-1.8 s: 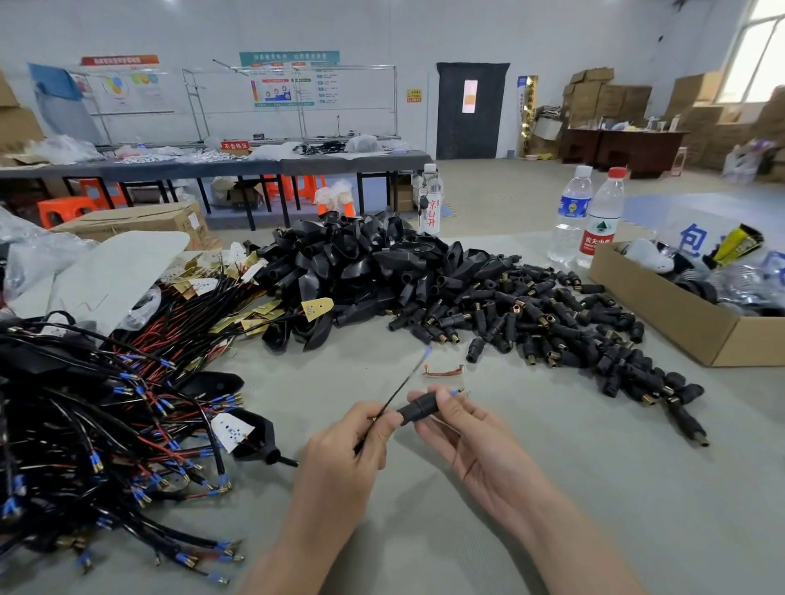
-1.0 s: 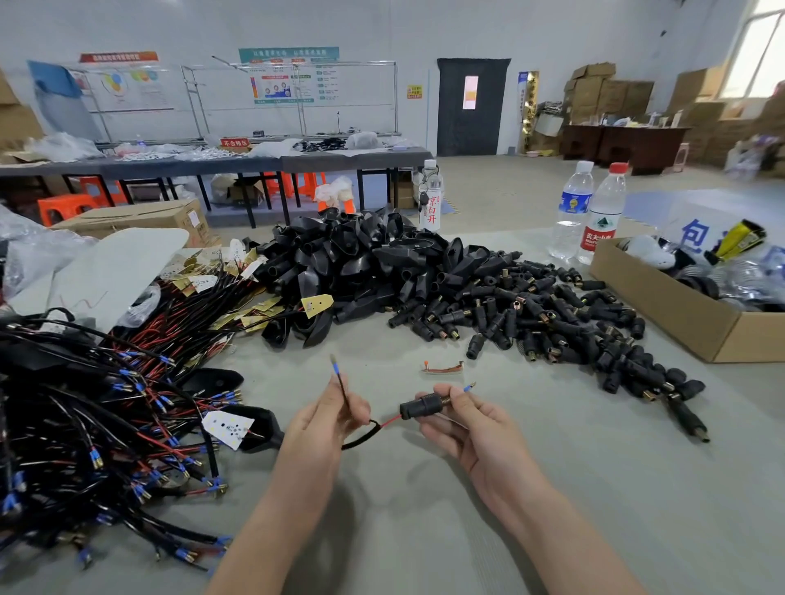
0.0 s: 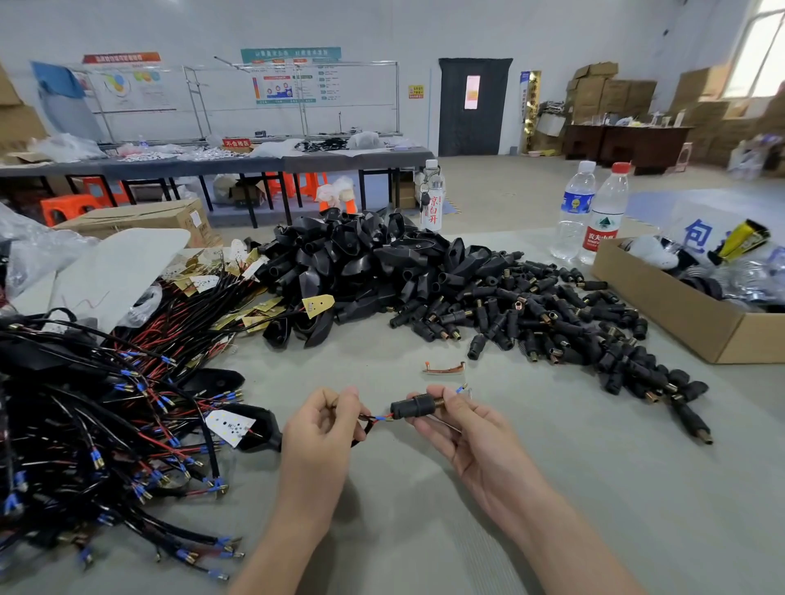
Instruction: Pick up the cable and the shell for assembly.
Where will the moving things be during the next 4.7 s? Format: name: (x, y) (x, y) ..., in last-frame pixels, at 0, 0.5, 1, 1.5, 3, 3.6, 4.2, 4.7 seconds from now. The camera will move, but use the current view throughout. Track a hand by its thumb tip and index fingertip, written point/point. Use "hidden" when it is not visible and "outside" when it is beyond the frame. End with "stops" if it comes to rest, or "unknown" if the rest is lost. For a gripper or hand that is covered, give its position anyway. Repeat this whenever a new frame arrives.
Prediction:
black sleeved cable with LED board: (358, 439) (362, 431) (365, 422) (363, 424) (356, 435) (357, 437) (357, 433) (365, 430)
left hand: (350, 388)/(360, 416) (349, 384)/(360, 414) (359, 386)/(380, 409) (361, 385)/(368, 415) (383, 407)/(380, 420) (387, 404)/(382, 421) (392, 407)/(391, 415) (376, 397)/(383, 401)

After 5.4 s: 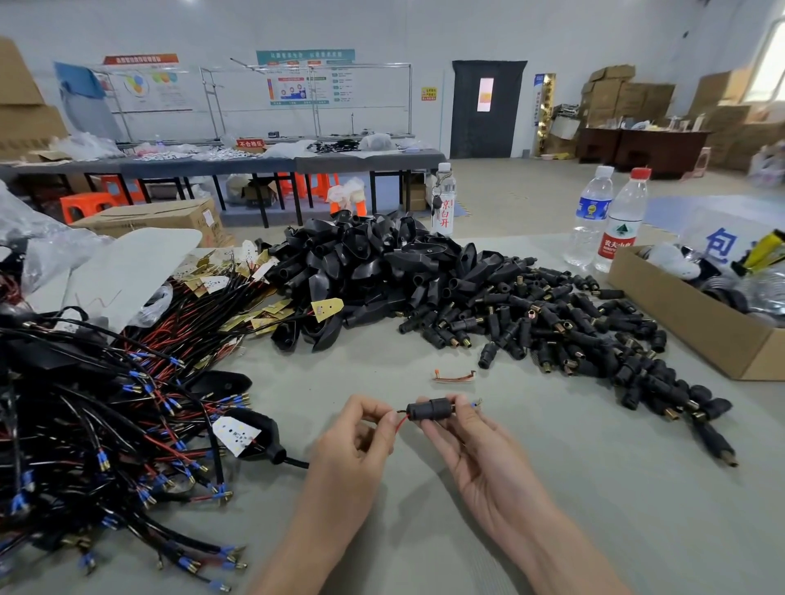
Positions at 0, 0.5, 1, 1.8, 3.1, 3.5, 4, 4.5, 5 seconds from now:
black rubber stem with threaded end: (429, 410) (440, 405) (447, 405) (425, 419) (433, 414) (431, 416) (427, 417) (427, 417) (421, 423)
black plastic lamp shell: (256, 437) (256, 435) (258, 434) (256, 431) (281, 428) (283, 431) (280, 431) (290, 435) (297, 441)
black sleeved cable with LED board: (369, 445) (374, 449) (372, 443) (381, 432) (392, 422) (394, 424) (391, 425) (396, 424) (432, 419)
left hand: (394, 418)/(393, 422) (403, 432)/(406, 424) (398, 437)/(399, 435) (389, 420)/(398, 427) (388, 426)/(387, 427) (394, 428)/(394, 429) (378, 427)/(378, 431) (384, 425)/(385, 431) (399, 437)/(395, 405)
right hand: (456, 399)/(436, 398) (466, 394)/(447, 389) (473, 392)/(456, 386) (457, 393)/(429, 399) (457, 392)/(427, 398) (457, 393)/(423, 405) (454, 393)/(429, 402) (451, 395)/(426, 409) (439, 404)/(423, 413)

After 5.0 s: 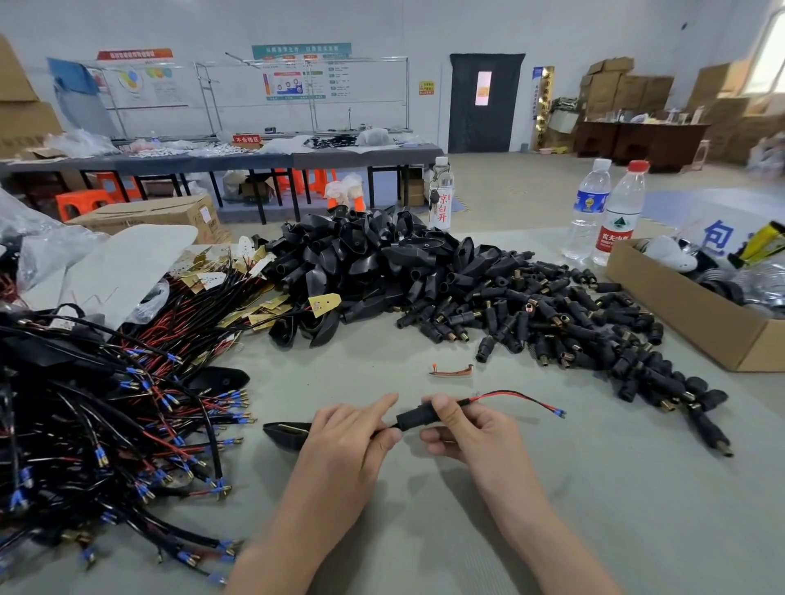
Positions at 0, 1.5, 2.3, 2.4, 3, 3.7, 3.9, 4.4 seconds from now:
black rubber stem with threaded end: (418, 416) (385, 417) (413, 416) (420, 413) (434, 404) stops
black plastic lamp shell: (294, 436) (341, 429) (362, 430) (368, 427) (377, 416) stops
black sleeved cable with LED board: (429, 412) (475, 403) (499, 390) (508, 389) stops
left hand: (397, 430)/(393, 399) (372, 423)/(373, 418) (386, 437)/(375, 414) (384, 435)/(376, 418) (387, 432)/(383, 415) (390, 430)/(386, 413) stops
right hand: (435, 397)/(420, 407) (583, 370)/(549, 377) (452, 398)/(448, 397) (462, 396)/(455, 395) (457, 395)/(448, 390) (455, 400)/(451, 382) stops

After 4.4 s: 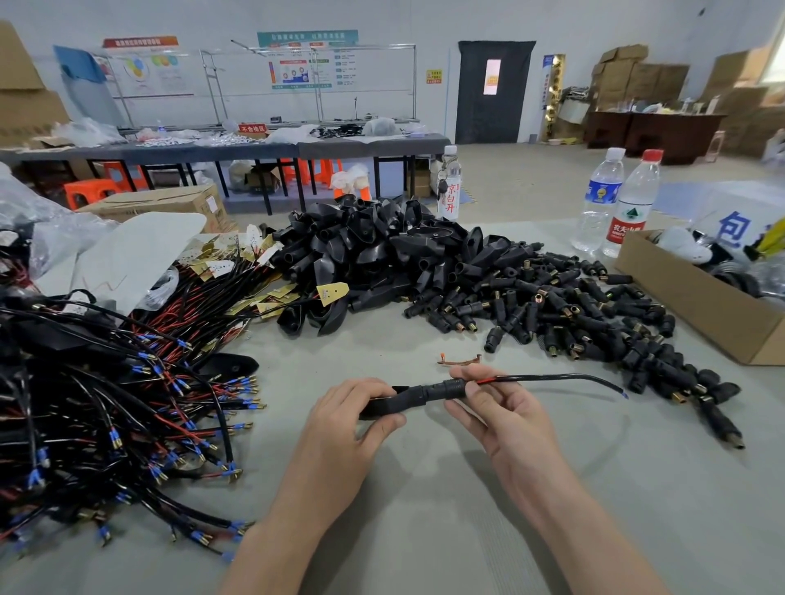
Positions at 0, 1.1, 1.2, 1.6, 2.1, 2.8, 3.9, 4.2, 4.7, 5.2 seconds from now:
black rubber stem with threaded end: (444, 390) (453, 389) (453, 390) (453, 391) (450, 394) (441, 399) (429, 401) (420, 393) (407, 396) (392, 409)
black plastic lamp shell: (389, 402) (396, 405) (395, 405) (394, 405) (396, 408) (391, 412) (386, 410) (379, 406) (377, 411) (379, 421)
black sleeved cable with LED board: (515, 378) (518, 376) (518, 377) (519, 377) (522, 381) (518, 386) (512, 392) (507, 383) (510, 386) (488, 387)
left hand: (400, 418)/(395, 396) (406, 419)/(402, 400) (405, 419)/(403, 400) (406, 420)/(403, 398) (409, 422)/(406, 400) (414, 421)/(406, 398) (407, 422)/(402, 386) (398, 416)/(393, 384) (393, 416)/(389, 381) (406, 411)/(400, 410)
right hand: (467, 386)/(462, 373) (444, 392)/(449, 369) (437, 400)/(447, 368) (440, 402)/(448, 369) (439, 408)/(443, 383) (431, 404)/(429, 390) (446, 382)/(416, 381) (459, 379)/(449, 375) (455, 380)/(444, 378) (440, 389)/(424, 394)

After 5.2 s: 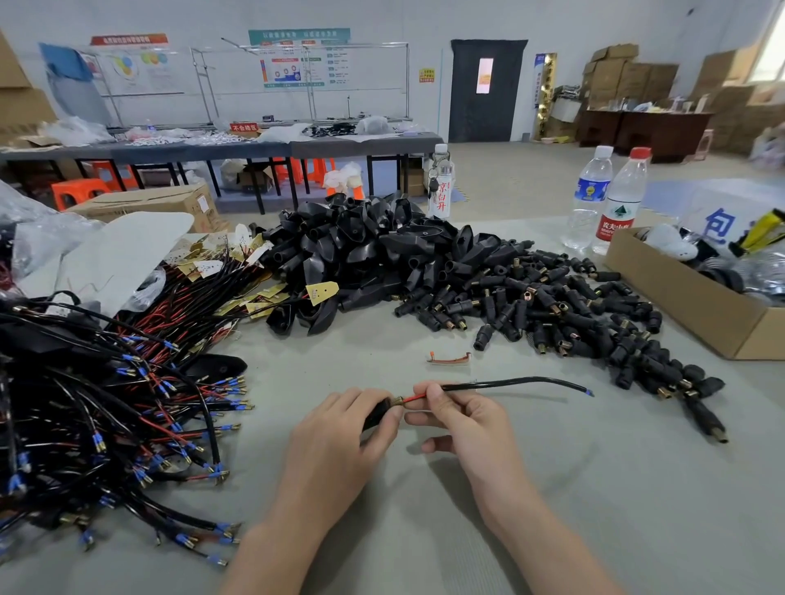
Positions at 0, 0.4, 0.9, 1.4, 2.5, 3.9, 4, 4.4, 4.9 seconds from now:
black rubber stem with threaded end: (380, 409) (382, 409) (327, 398) outside hidden hidden hidden hidden hidden
black plastic lamp shell: (367, 421) (369, 419) (289, 390) outside hidden hidden hidden hidden hidden
black sleeved cable with LED board: (476, 385) (475, 387) (431, 392) (40, 322) hidden hidden hidden hidden hidden
black sleeved cable with LED board: (272, 304) (272, 304) (272, 304) (272, 304) (239, 320) (199, 272) (179, 282) (246, 290) (334, 382)
black plastic lamp shell: (281, 319) (281, 319) (281, 319) (281, 319) (281, 319) (281, 314) (278, 317) (329, 323) (462, 407)
left hand: (394, 410)/(389, 409) (399, 414)/(391, 408) (314, 420)/(310, 388) outside (235, 292)/(235, 284) (178, 257)/(189, 257) (170, 265)/(179, 263) (218, 280)/(224, 281) (301, 386)/(312, 385)
right hand: (428, 388)/(413, 393) (434, 387)/(416, 392) (383, 393)/(369, 390) (69, 317)/(36, 312) (358, 337)/(348, 327) (283, 316)/(300, 335) (293, 321)/(299, 335) (336, 347)/(327, 350) (423, 432)/(415, 417)

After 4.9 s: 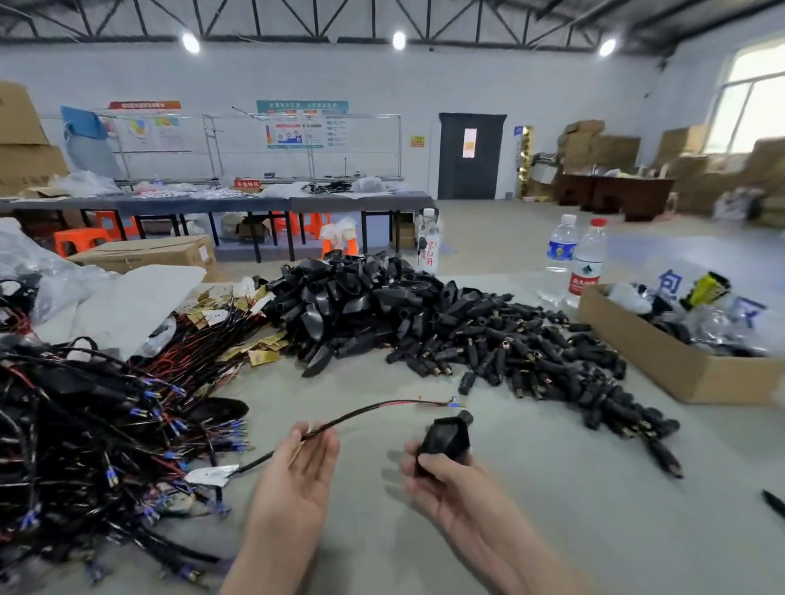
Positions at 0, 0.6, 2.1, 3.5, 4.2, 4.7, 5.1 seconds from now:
black sleeved cable with LED board: (329, 424) (329, 425) (376, 439) (457, 430) (470, 433) (479, 439) (479, 436)
black plastic lamp shell: (444, 443) (445, 423) (403, 447) (424, 432) (385, 463) stops
left hand: (301, 425)/(312, 424) (305, 422)/(315, 420) (381, 437)/(389, 428) (375, 435)/(357, 422) (362, 435)/(376, 446) (373, 451)/(384, 466) (379, 451)/(386, 455)
right hand: (411, 468)/(403, 453) (428, 445)/(417, 419) (378, 461)/(374, 450) (478, 422)/(469, 420) (438, 427)/(435, 425) (416, 448)/(417, 441) (425, 442)/(427, 435)

